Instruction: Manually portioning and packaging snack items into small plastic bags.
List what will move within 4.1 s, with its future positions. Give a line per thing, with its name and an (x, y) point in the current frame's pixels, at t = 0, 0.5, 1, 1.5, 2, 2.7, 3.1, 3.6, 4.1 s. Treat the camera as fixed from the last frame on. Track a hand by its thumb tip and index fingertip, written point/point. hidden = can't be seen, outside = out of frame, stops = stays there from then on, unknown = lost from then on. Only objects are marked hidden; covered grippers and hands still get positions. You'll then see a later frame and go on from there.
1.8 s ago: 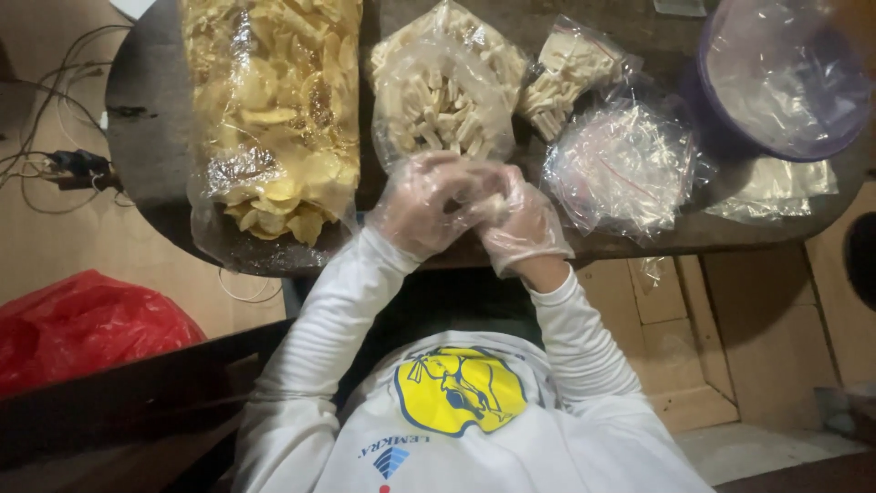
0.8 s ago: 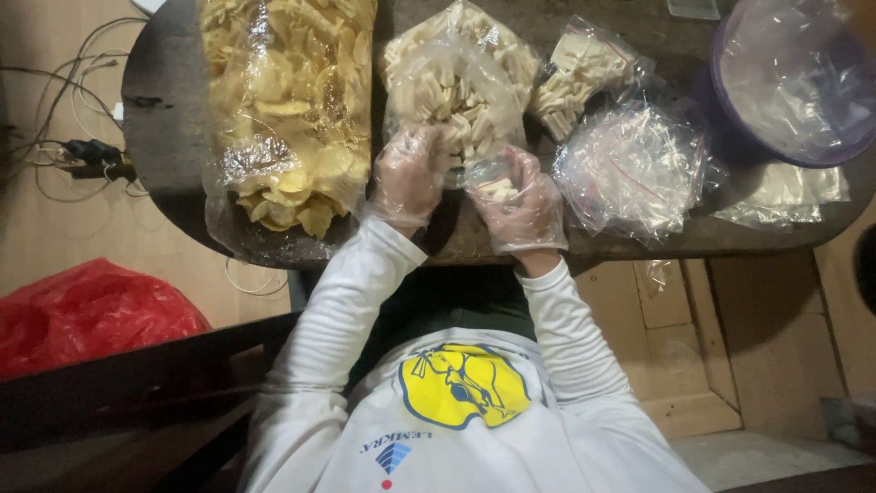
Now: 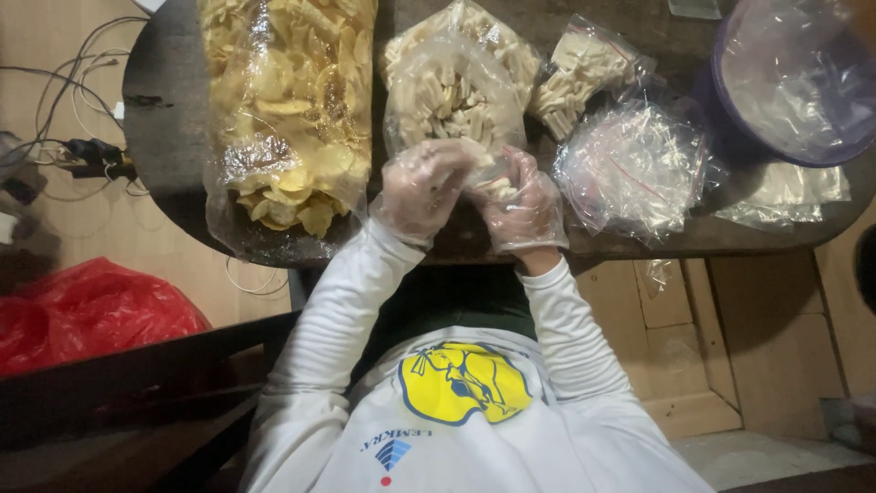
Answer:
small clear plastic bag of snack sticks: (494, 183) (501, 188) (501, 187) (505, 186) (495, 189) (495, 187) (493, 194) (486, 194) (486, 202)
left hand: (467, 173)/(477, 159) (503, 206)/(493, 168) (487, 198)/(491, 162) (459, 153)/(458, 145) (459, 162)/(455, 158) (470, 185)/(483, 167) (473, 188)/(481, 174) (485, 214)/(492, 200) (495, 210)/(489, 200)
right hand: (482, 176)/(504, 149) (465, 207)/(505, 151) (470, 194)/(498, 153) (477, 181)/(519, 138) (469, 182)/(507, 148) (471, 190)/(501, 156) (457, 209)/(489, 150) (471, 208)/(483, 159) (471, 199)/(493, 181)

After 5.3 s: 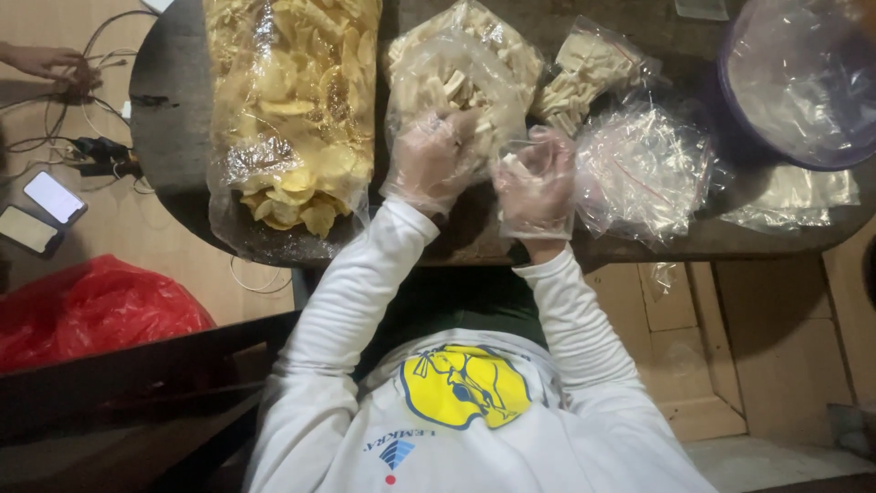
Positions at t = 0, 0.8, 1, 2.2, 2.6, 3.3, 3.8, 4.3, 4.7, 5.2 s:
small clear plastic bag of snack sticks: (519, 167) (513, 176) (507, 176) (518, 179) (518, 174) (508, 175) (512, 176) (504, 183) (501, 183) (517, 186)
left hand: (482, 156)/(475, 118) (489, 168)/(502, 144) (482, 178)/(489, 144) (487, 138)/(478, 106) (496, 150)/(484, 124) (490, 149)/(471, 126) (504, 203)/(505, 173) (494, 176)/(501, 169) (485, 180)/(500, 157) (457, 132)/(459, 116)
right hand: (566, 136)/(536, 122) (463, 186)/(525, 137) (462, 190)/(526, 133) (471, 169)/(523, 140) (481, 165)/(527, 143) (478, 163)/(514, 139) (474, 174)/(518, 133) (482, 170)/(517, 133) (482, 177)/(493, 151) (495, 177)/(529, 166)

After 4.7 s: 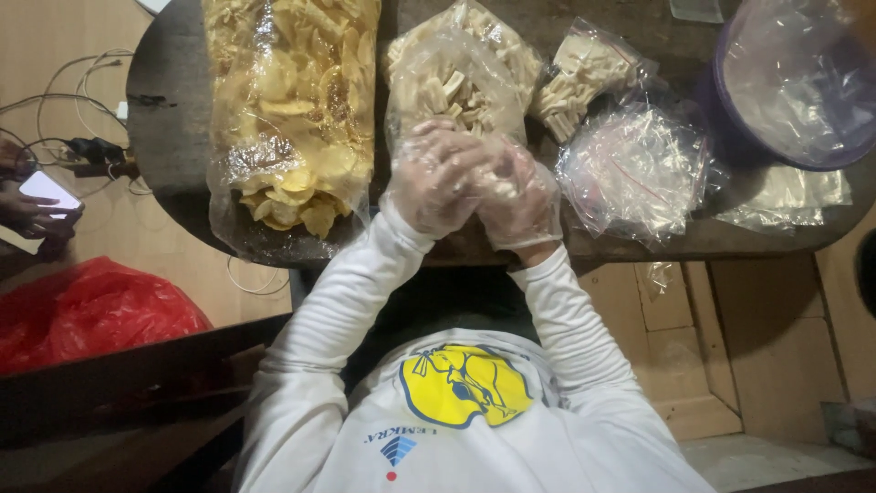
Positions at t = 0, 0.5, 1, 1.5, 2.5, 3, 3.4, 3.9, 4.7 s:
small clear plastic bag of snack sticks: (501, 182) (516, 186) (516, 179) stops
left hand: (485, 179)/(500, 156) (456, 132)/(458, 116) (471, 148)/(469, 138) (465, 138)/(464, 133) (464, 135)/(471, 134) (480, 143)/(482, 142) (480, 139)/(482, 135) (477, 139)/(483, 135) (512, 196)/(511, 173)
right hand: (482, 177)/(492, 150) (494, 177)/(528, 165) (497, 168)/(527, 140) (493, 159)/(526, 134) (492, 160)/(526, 133) (489, 159)/(522, 132) (484, 169)/(521, 139) (478, 170)/(520, 133) (498, 173)/(514, 139)

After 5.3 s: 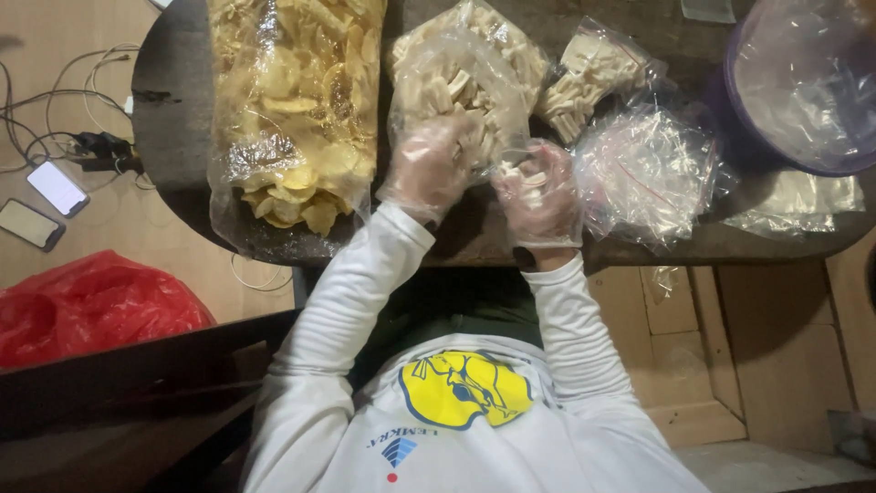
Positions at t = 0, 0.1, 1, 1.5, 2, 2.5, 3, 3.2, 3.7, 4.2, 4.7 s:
left hand: (475, 141)/(480, 120) (491, 159)/(485, 145) (483, 141)/(482, 136) (493, 153)/(498, 137) (523, 209)/(532, 171) (503, 191)/(522, 166) (478, 164)/(478, 115) (477, 143)/(475, 133) (500, 186)/(502, 168) (497, 186)/(506, 175) (462, 140)/(465, 100)
right hand: (496, 174)/(535, 143) (495, 169)/(533, 141) (493, 170)/(534, 139) (494, 169)/(528, 144) (478, 182)/(512, 145) (483, 181)/(522, 140) (488, 174)/(536, 136) (493, 184)/(539, 146) (492, 172)/(520, 145) (485, 184)/(522, 140) (500, 180)/(532, 142)

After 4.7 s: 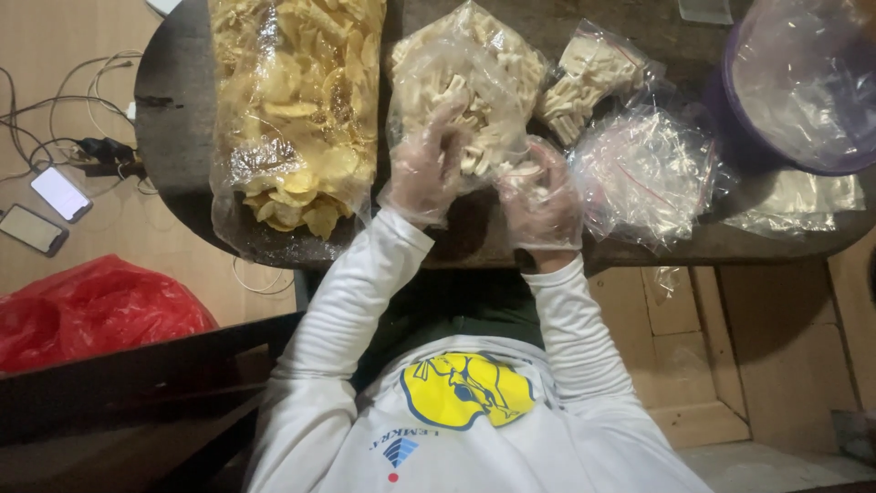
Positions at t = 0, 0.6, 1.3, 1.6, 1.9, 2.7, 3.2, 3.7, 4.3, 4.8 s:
small clear plastic bag of snack sticks: (517, 178) (513, 183) (501, 193) (490, 193) (500, 201) (493, 202) (478, 193) (432, 182) (440, 190) (429, 190)
left hand: (462, 142)/(464, 103) (484, 153)/(482, 137) (478, 165)/(490, 150) (472, 156)/(483, 138) (508, 198)/(494, 166) (490, 199)/(484, 202) (432, 187)/(428, 216) (455, 197)/(432, 139) (482, 218)/(456, 153) (473, 205)/(441, 149)
right hand: (500, 182)/(531, 143) (485, 179)/(535, 143) (535, 177)/(556, 140) (490, 180)/(517, 145) (496, 176)/(520, 152) (474, 202)/(489, 190) (500, 186)/(509, 182) (469, 215)/(458, 198) (480, 259)/(484, 219) (473, 217)/(475, 178)

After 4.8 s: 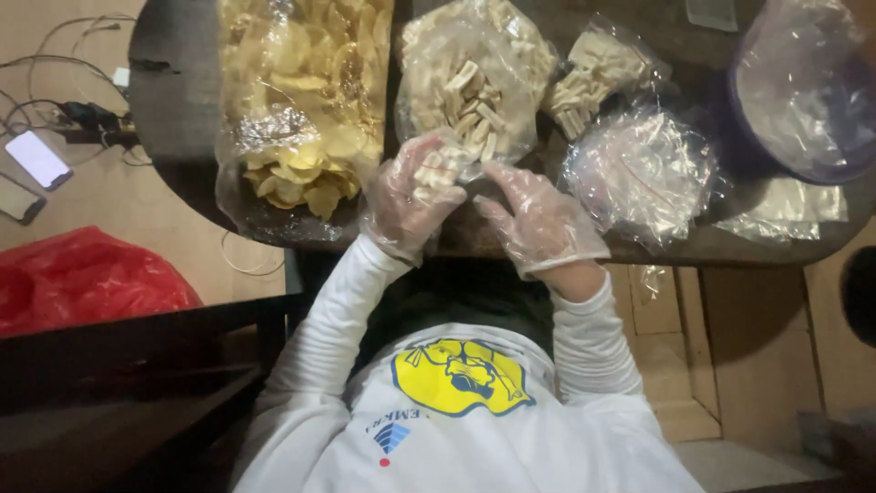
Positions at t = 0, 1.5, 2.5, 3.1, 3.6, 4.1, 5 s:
small clear plastic bag of snack sticks: (439, 174) (437, 171) (433, 172) (432, 167) (428, 168) (430, 165) (444, 156)
left hand: (483, 191)/(454, 133) (476, 185)/(448, 132) (462, 181)/(433, 131) (460, 176)/(446, 142) (457, 181)/(426, 133) (459, 181)/(428, 133) (426, 166)/(440, 120)
right hand: (481, 204)/(484, 165) (469, 196)/(490, 157) (477, 177)/(486, 158) (470, 178)/(455, 171) (480, 168)/(474, 143) (484, 147)/(467, 133) (454, 136)/(452, 116)

